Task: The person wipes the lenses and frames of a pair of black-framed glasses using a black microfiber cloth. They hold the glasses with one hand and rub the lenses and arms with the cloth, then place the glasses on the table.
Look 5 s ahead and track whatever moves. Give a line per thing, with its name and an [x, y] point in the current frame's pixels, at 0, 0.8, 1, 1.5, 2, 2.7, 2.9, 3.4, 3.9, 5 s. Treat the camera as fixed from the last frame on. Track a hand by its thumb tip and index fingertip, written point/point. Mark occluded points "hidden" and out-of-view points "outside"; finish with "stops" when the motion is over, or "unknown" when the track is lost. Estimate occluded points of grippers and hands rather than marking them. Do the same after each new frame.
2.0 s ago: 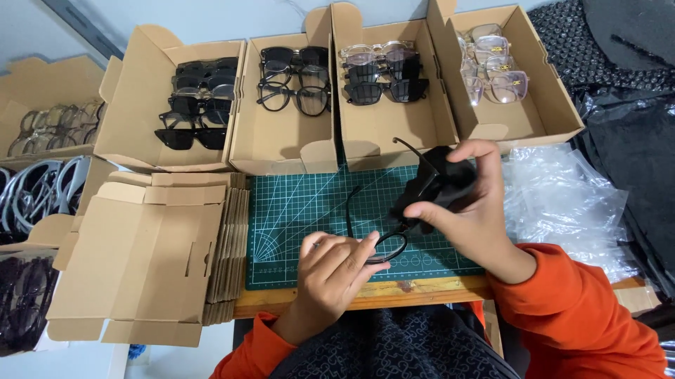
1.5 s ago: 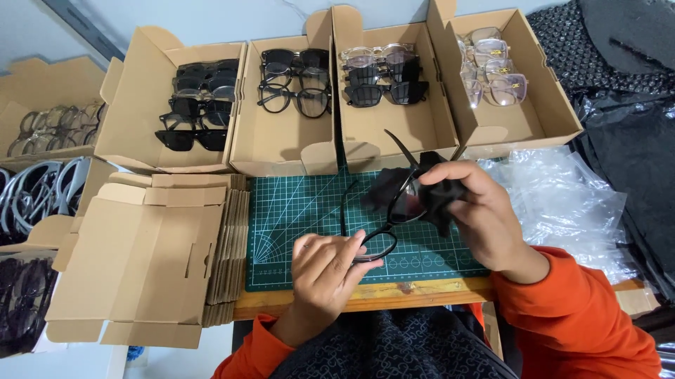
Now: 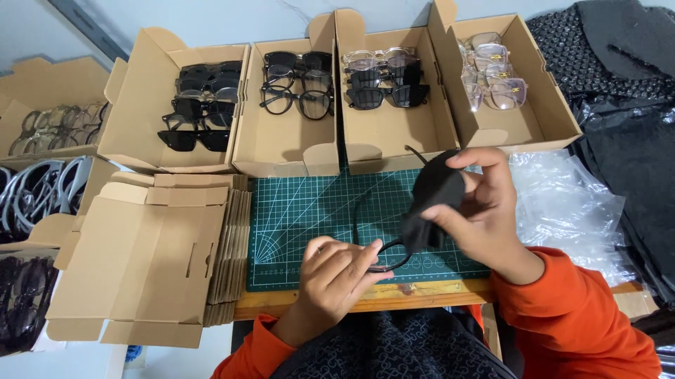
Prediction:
black-framed glasses: [401, 239] [397, 231] [398, 233] [396, 232] [395, 231] [400, 231] [396, 232] [398, 233] [399, 229] [396, 220]
black microfiber cloth: [433, 198] [430, 186] [427, 190] [425, 190] [424, 191] [443, 183] [425, 191] [428, 192] [433, 189] [442, 181]
left hand: [392, 270]/[378, 243] [391, 267]/[374, 239] [387, 260]/[372, 239] [388, 262]/[371, 239] [388, 262]/[371, 239] [389, 265]/[374, 241] [388, 262]/[373, 240] [390, 264]/[376, 236] [387, 263]/[369, 232] [378, 254]/[370, 237]
right hand: [423, 213]/[457, 168] [421, 206]/[433, 145] [409, 232]/[430, 149] [408, 232]/[427, 154] [404, 233]/[428, 175] [428, 199]/[455, 148] [402, 235]/[418, 162] [402, 224]/[434, 164] [410, 225]/[450, 167] [417, 198]/[450, 168]

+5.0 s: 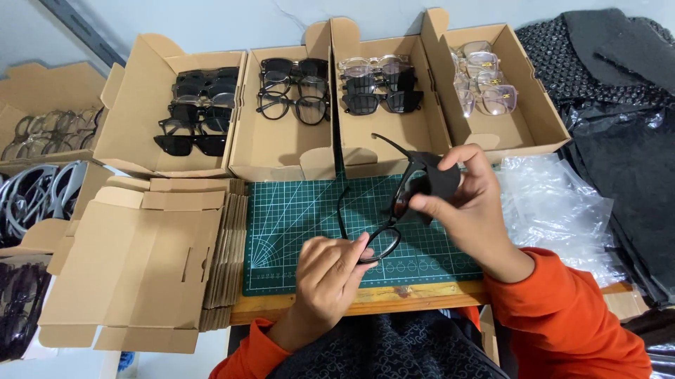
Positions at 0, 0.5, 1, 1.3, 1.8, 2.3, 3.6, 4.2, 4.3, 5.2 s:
black-framed glasses: [391, 221] [366, 208] [357, 209] [363, 210] [360, 210] [359, 208] [353, 205] [378, 221] [384, 220] [360, 228]
black microfiber cloth: [436, 183] [417, 146] [405, 213] [398, 215] [391, 221] [391, 226] [377, 224] [373, 244] [378, 247] [381, 252]
left hand: [374, 256]/[366, 238] [355, 246]/[342, 231] [352, 247]/[335, 227] [357, 249]/[342, 231] [351, 248]/[340, 231] [352, 244]/[339, 229] [352, 247]/[333, 228] [366, 262]/[357, 246] [366, 261]/[362, 247] [388, 279]/[365, 249]
right hand: [411, 199]/[443, 171] [408, 187]/[401, 180] [412, 191]/[409, 201] [413, 184]/[421, 229] [408, 188]/[369, 225] [403, 208]/[377, 210] [395, 224]/[413, 220] [379, 248]/[409, 225] [379, 252]/[411, 223] [384, 250]/[403, 233]

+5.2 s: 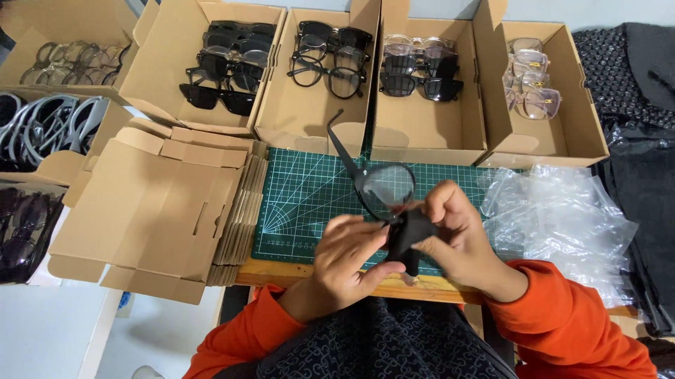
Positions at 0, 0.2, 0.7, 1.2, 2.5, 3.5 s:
black-framed glasses: [388, 211] [400, 197] [406, 199] [397, 198] [410, 209] [434, 212]
black microfiber cloth: [407, 238] [418, 220] [416, 228] [402, 221] [409, 237] [416, 234]
left hand: [406, 266]/[389, 233] [412, 274]/[392, 226] [402, 258]/[395, 225] [389, 240]/[385, 220] [394, 255]/[393, 233] [392, 253]/[396, 239]
right hand: [411, 236]/[433, 222] [432, 210]/[451, 209] [423, 211]/[445, 214] [406, 218]/[393, 231] [396, 250]/[409, 209] [398, 255]/[412, 216]

